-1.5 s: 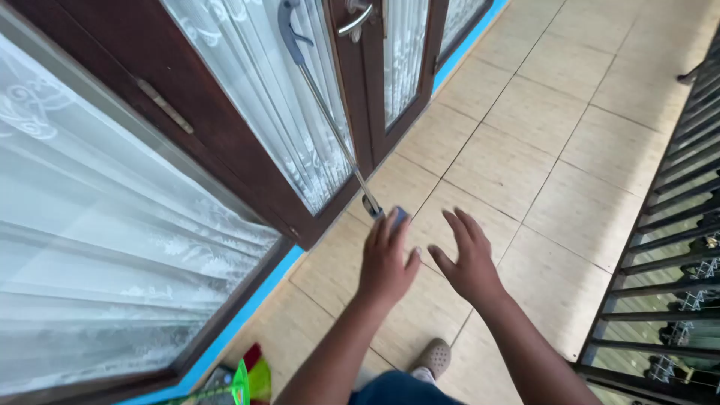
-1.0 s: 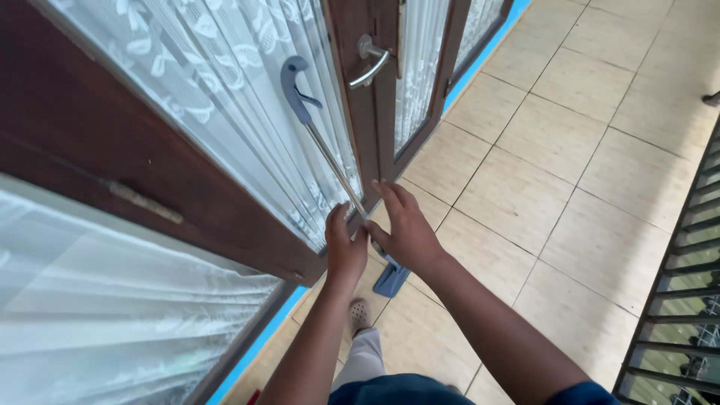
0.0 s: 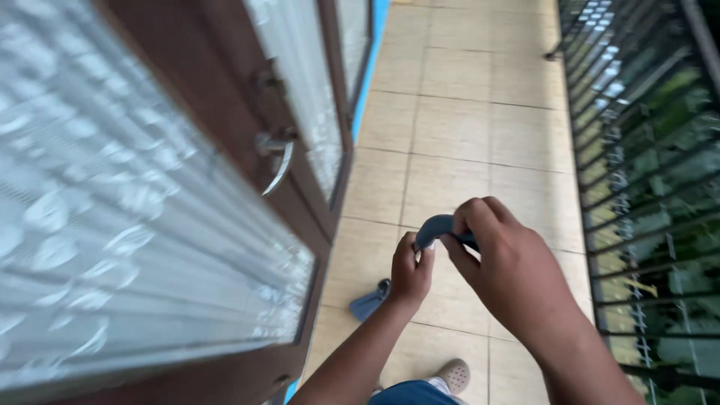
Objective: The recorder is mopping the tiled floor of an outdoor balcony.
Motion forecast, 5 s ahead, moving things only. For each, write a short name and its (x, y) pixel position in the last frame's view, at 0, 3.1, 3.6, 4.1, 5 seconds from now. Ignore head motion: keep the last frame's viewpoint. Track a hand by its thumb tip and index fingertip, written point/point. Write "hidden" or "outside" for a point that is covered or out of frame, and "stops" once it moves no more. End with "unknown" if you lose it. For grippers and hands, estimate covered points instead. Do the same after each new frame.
blue flat mop with metal pole: (401, 277) outside outside outside outside
right hand: (448, 240)/(465, 236) outside outside outside outside

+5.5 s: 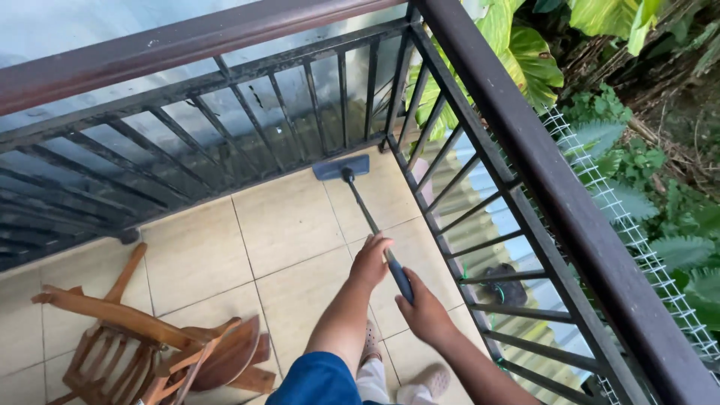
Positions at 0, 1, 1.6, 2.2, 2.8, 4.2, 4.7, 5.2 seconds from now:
blue flat mop with metal pole: (370, 220) (381, 216) (382, 242) (381, 290) (345, 247) (316, 269) (298, 262) (315, 280)
left hand: (383, 259)/(393, 244) (415, 257)/(405, 250) (412, 284)/(412, 280) (408, 328)/(410, 324) (371, 277)/(371, 258) (344, 301)/(350, 301) (322, 281)/(326, 283) (353, 301)/(350, 300)
right hand: (399, 299)/(405, 269) (420, 302)/(417, 270) (439, 341)/(431, 302) (454, 401)/(443, 350) (396, 316)/(392, 284) (375, 359)/(366, 314) (333, 338)/(307, 322) (372, 361)/(356, 319)

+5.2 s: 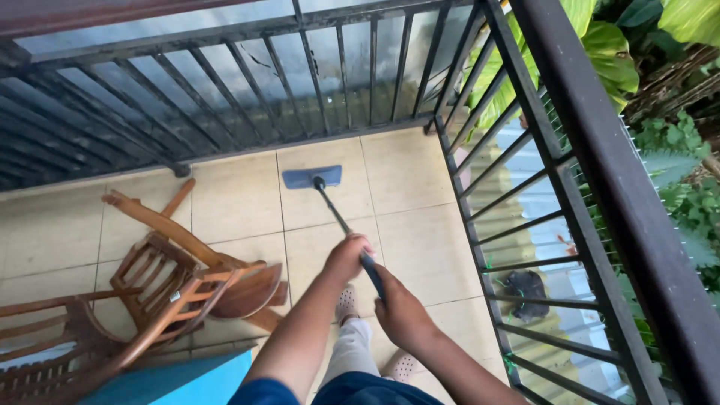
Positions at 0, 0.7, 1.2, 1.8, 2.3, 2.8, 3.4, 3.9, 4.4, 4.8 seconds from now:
blue flat mop with metal pole: (342, 223) (350, 215) (399, 253) (388, 220) (397, 183) (414, 212) (430, 204) (431, 221) (435, 185) (430, 227)
left hand: (373, 254)/(370, 253) (379, 253)/(377, 245) (429, 296)/(425, 296) (403, 251)/(413, 248) (417, 215)/(420, 214) (422, 261)/(443, 252) (444, 246)/(450, 239) (438, 260)/(455, 257) (439, 226)/(445, 222) (447, 274)/(445, 271)
right hand: (381, 303)/(374, 263) (391, 296)/(375, 265) (442, 362)/(425, 312) (415, 304)/(406, 272) (426, 251)/(415, 213) (435, 317)/(426, 289) (459, 287)/(447, 253) (440, 318)/(434, 286) (444, 256)/(444, 224) (469, 331)/(455, 302)

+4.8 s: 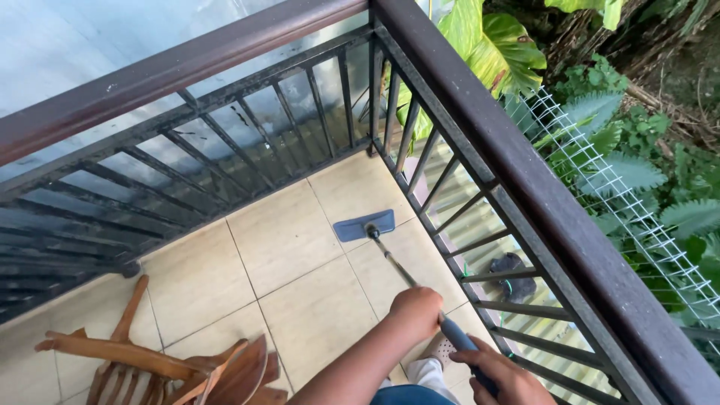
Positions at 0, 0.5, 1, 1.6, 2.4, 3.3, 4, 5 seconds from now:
blue flat mop with metal pole: (405, 275) (362, 231) (373, 268) (346, 237) (355, 251) (419, 299) (453, 312) (434, 325)
left hand: (437, 315)/(435, 312) (381, 267)/(389, 258) (410, 314)/(416, 293) (379, 273)/(377, 264) (387, 284)/(388, 273) (458, 335)/(453, 338) (489, 358)/(493, 355) (484, 376)/(477, 378)
right hand: (479, 381)/(455, 355) (394, 311)/(397, 278) (427, 371)/(416, 319) (378, 318)/(381, 283) (403, 346)/(390, 299) outside/(462, 365) outside/(502, 385) outside

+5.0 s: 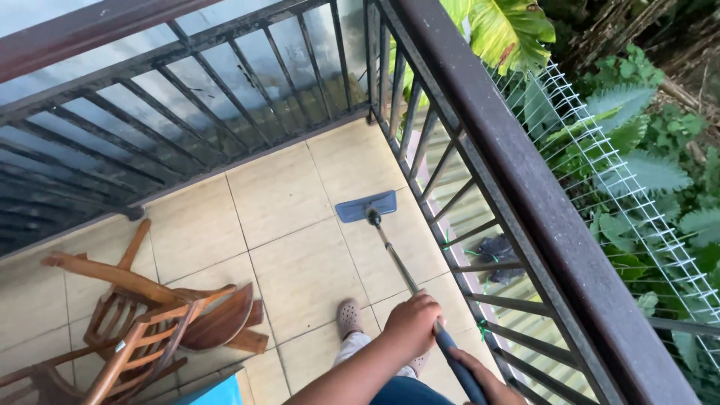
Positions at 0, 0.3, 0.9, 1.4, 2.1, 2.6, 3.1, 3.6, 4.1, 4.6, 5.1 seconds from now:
blue flat mop with metal pole: (403, 269) (402, 244) (355, 259) (323, 288) (300, 319) (281, 283) (281, 315) (273, 298) (281, 299) (308, 310) (285, 279)
left hand: (443, 317)/(436, 320) (427, 282)/(435, 283) (379, 286)/(387, 284) (353, 313)/(362, 305) (348, 340)/(355, 331) (317, 302)/(328, 289) (322, 343)/(327, 344) (305, 330)/(320, 308) (331, 321)/(330, 307) (350, 337)/(363, 323) (327, 293)/(336, 281)
right hand: (469, 404)/(453, 347) (458, 344)/(449, 298) (412, 343)/(398, 301) (380, 382)/(358, 338) outside/(347, 372) (323, 373)/(312, 333) outside/(317, 386) outside/(296, 387) outside/(309, 368) outside/(363, 402) (346, 383)/(319, 351)

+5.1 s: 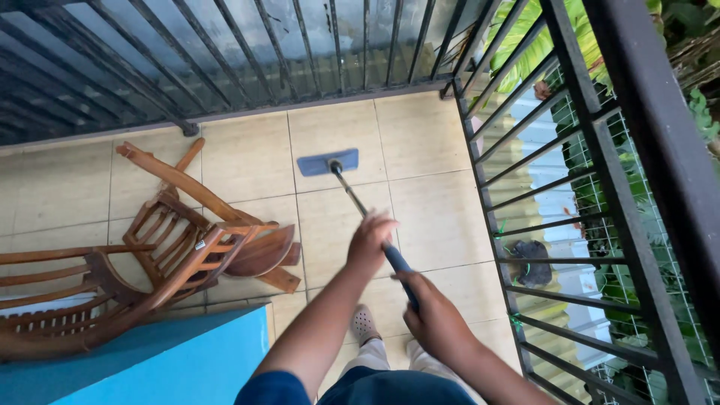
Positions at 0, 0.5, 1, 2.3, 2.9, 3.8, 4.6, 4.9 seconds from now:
blue flat mop with metal pole: (360, 207) (389, 218) (404, 235) (449, 264) (443, 254) (462, 267) (459, 179) (481, 212)
left hand: (387, 234)/(398, 224) (433, 249)/(430, 242) (440, 268)/(445, 264) (476, 320)/(501, 315) (467, 301)/(472, 301) (494, 313)/(484, 314) (460, 215)/(466, 211) (507, 260)/(499, 252)
right hand: (415, 312)/(395, 276) (441, 324)/(425, 282) (443, 364)/(424, 348) (482, 386)/(482, 345) (477, 372)/(461, 337) (493, 374)/(491, 319) (487, 253)/(481, 225) (516, 312)/(519, 267)

